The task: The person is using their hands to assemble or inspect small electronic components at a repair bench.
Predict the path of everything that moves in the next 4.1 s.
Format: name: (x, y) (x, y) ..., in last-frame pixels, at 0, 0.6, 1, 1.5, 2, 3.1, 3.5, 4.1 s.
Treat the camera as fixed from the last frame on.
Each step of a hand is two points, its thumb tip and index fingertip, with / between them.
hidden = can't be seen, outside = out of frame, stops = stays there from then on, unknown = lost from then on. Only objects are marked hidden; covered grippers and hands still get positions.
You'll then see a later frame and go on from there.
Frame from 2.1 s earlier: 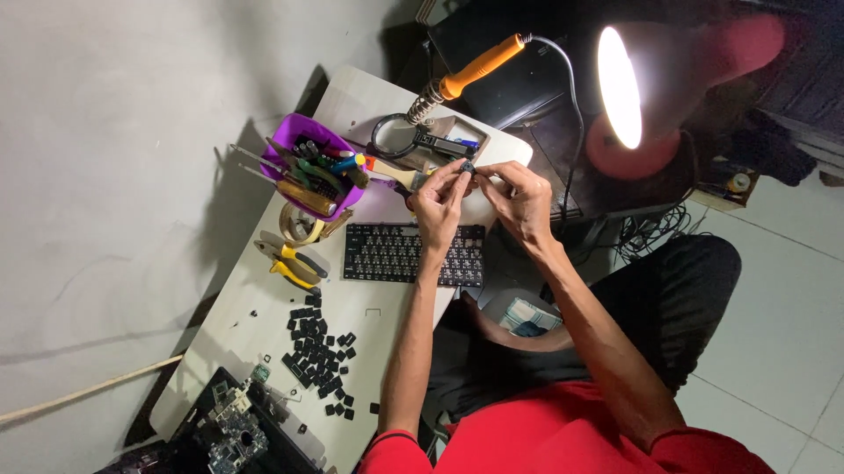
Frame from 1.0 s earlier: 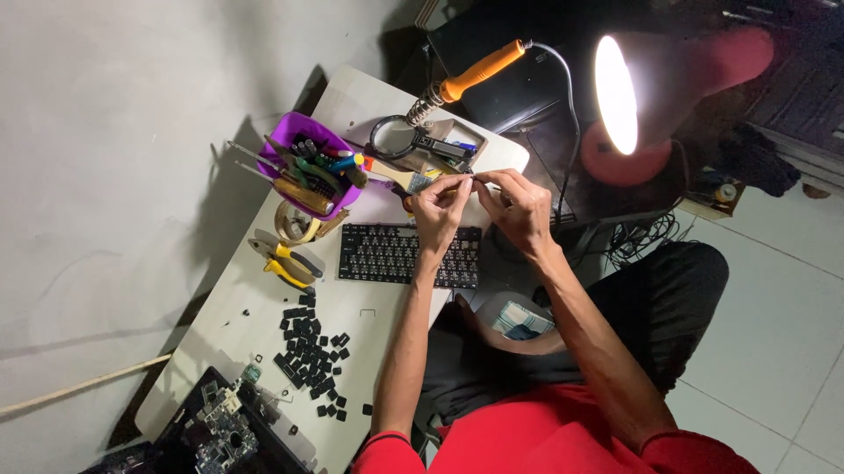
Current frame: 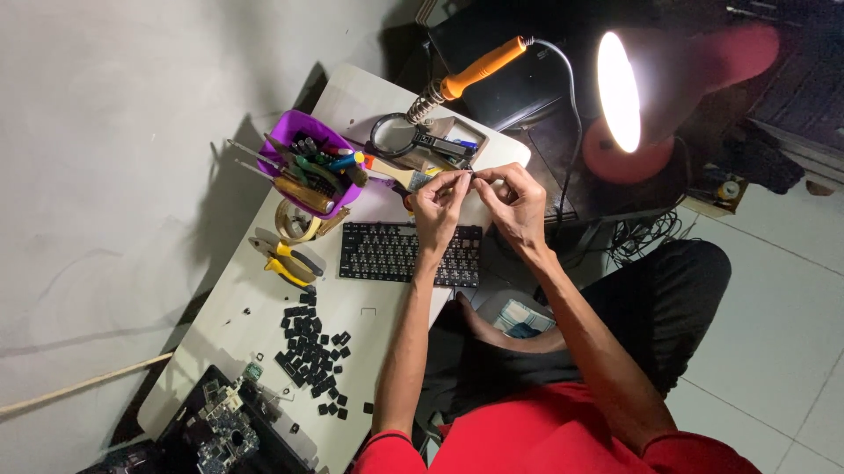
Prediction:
left hand: (468, 176)/(469, 173) (467, 176)/(470, 173) (468, 176)/(470, 174) (468, 177)/(471, 172) (473, 179)/(472, 172) (469, 178)/(470, 174) (470, 182)/(471, 177) (467, 180)/(455, 151)

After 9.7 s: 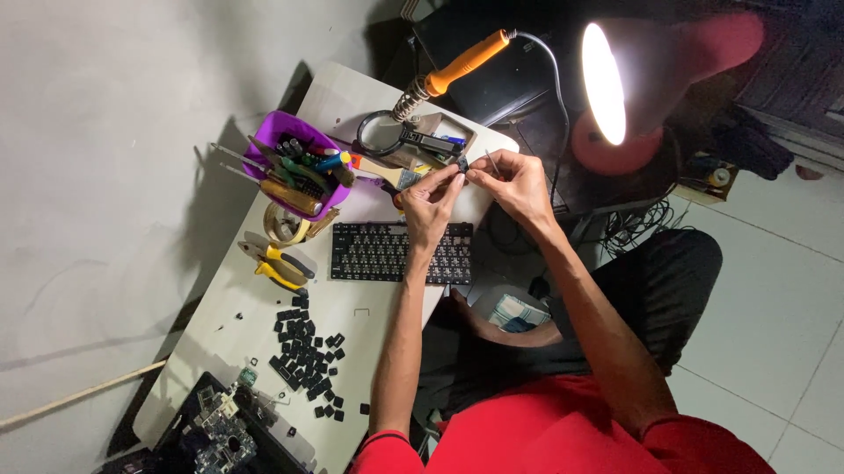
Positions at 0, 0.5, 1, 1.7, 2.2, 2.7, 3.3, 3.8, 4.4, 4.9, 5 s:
right hand: (466, 174)/(471, 167) (469, 177)/(473, 169) (469, 177)/(471, 167) (470, 179)/(479, 165) (470, 179)/(481, 164) (471, 178)/(482, 164) (468, 177)/(484, 164) (466, 179)/(484, 168) (467, 173)/(488, 170) (463, 175)/(468, 164) (464, 173)/(466, 167)

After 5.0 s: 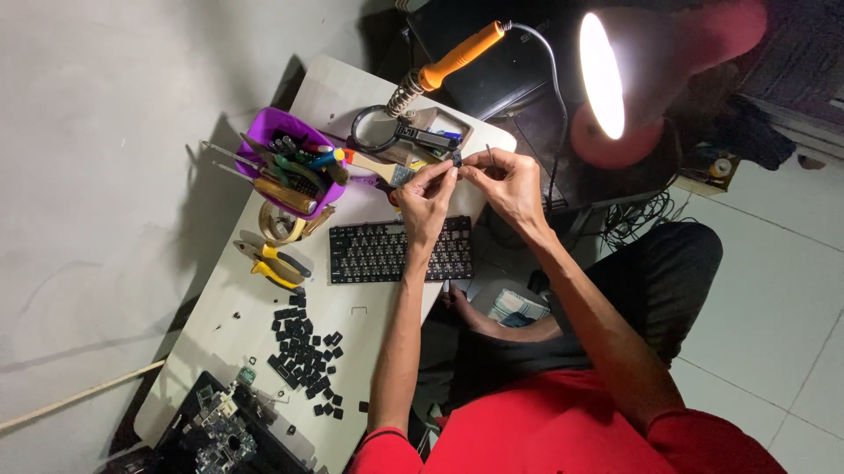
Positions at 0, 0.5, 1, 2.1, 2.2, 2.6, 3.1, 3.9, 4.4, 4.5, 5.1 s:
thin metal pick tool: (492, 158) (488, 157) (490, 154) (490, 156) (491, 156) (488, 156) (485, 160) (486, 162) (482, 163) (481, 163) (483, 174)
right hand: (461, 170)/(463, 163) (455, 170)/(457, 165) (459, 168)/(463, 164) (464, 168)/(475, 144) (464, 168)/(475, 145) (465, 168)/(472, 145) (464, 169)/(471, 151) (459, 166)/(468, 155) (459, 168)/(465, 156) (458, 169)/(464, 156) (465, 180)/(464, 170)

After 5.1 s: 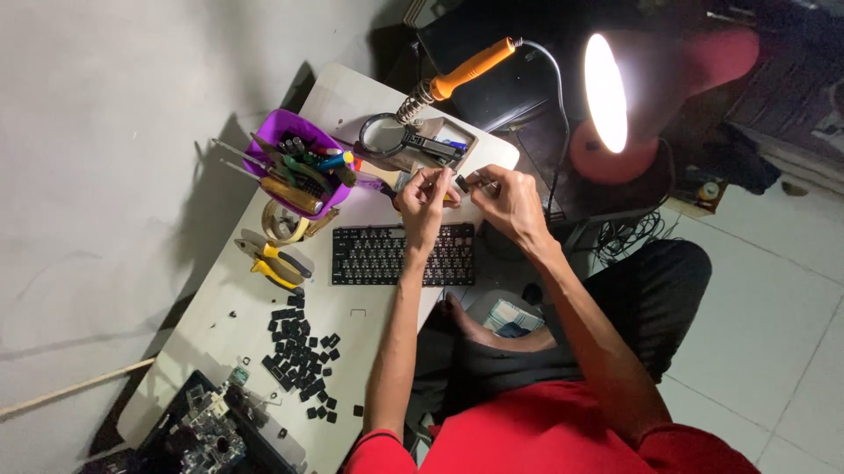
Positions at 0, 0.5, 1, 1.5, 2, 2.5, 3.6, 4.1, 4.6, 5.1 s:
thin metal pick tool: (485, 183) (497, 189) (511, 196) (525, 203) (543, 202) (537, 207) (517, 208) (518, 210) (515, 218) (528, 206)
tiny key hinge clip: hidden (476, 199) (501, 233) (501, 201) (480, 178) stops
left hand: (449, 170)/(453, 177) (476, 196)/(478, 205) (496, 235)/(501, 238) (483, 188)/(485, 191) (476, 183)/(478, 173) (470, 188)/(472, 170) stops
right hand: (468, 188)/(467, 178) (484, 203)/(483, 191) (504, 239)/(504, 229) (528, 208)/(509, 203) (541, 199)/(523, 199) (536, 204)/(530, 195) (509, 211)/(509, 198) (522, 206)/(520, 188) (518, 212)/(507, 191) (513, 202)/(509, 186)

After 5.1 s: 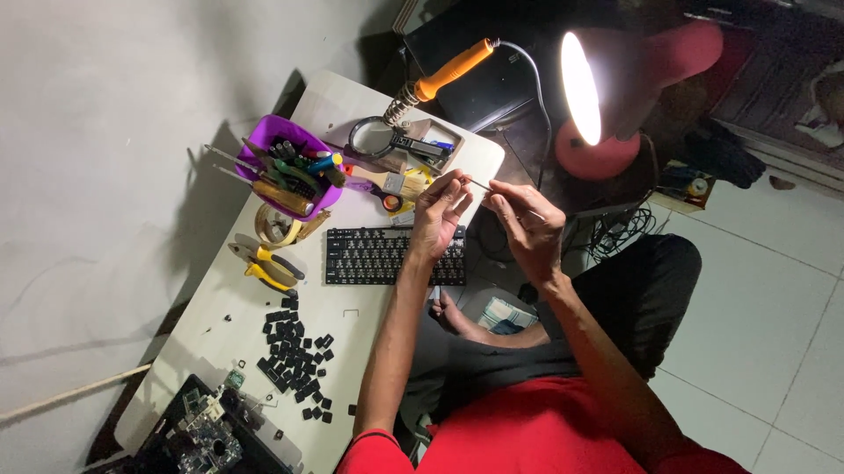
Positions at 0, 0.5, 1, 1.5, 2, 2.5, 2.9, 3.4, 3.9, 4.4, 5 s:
thin metal pick tool: (509, 200) (496, 201) (488, 203) (488, 201) (487, 202) (494, 200) (500, 202) (507, 203) stops
right hand: (494, 196)/(490, 181) (487, 203)/(484, 189) (483, 209)/(478, 196) (484, 209)/(479, 197) (484, 209)/(480, 197) (489, 202)/(483, 190) (487, 200)/(479, 189) (484, 195)/(476, 186) (492, 197)/(486, 188) (502, 196)/(498, 186) (502, 194)/(496, 186)

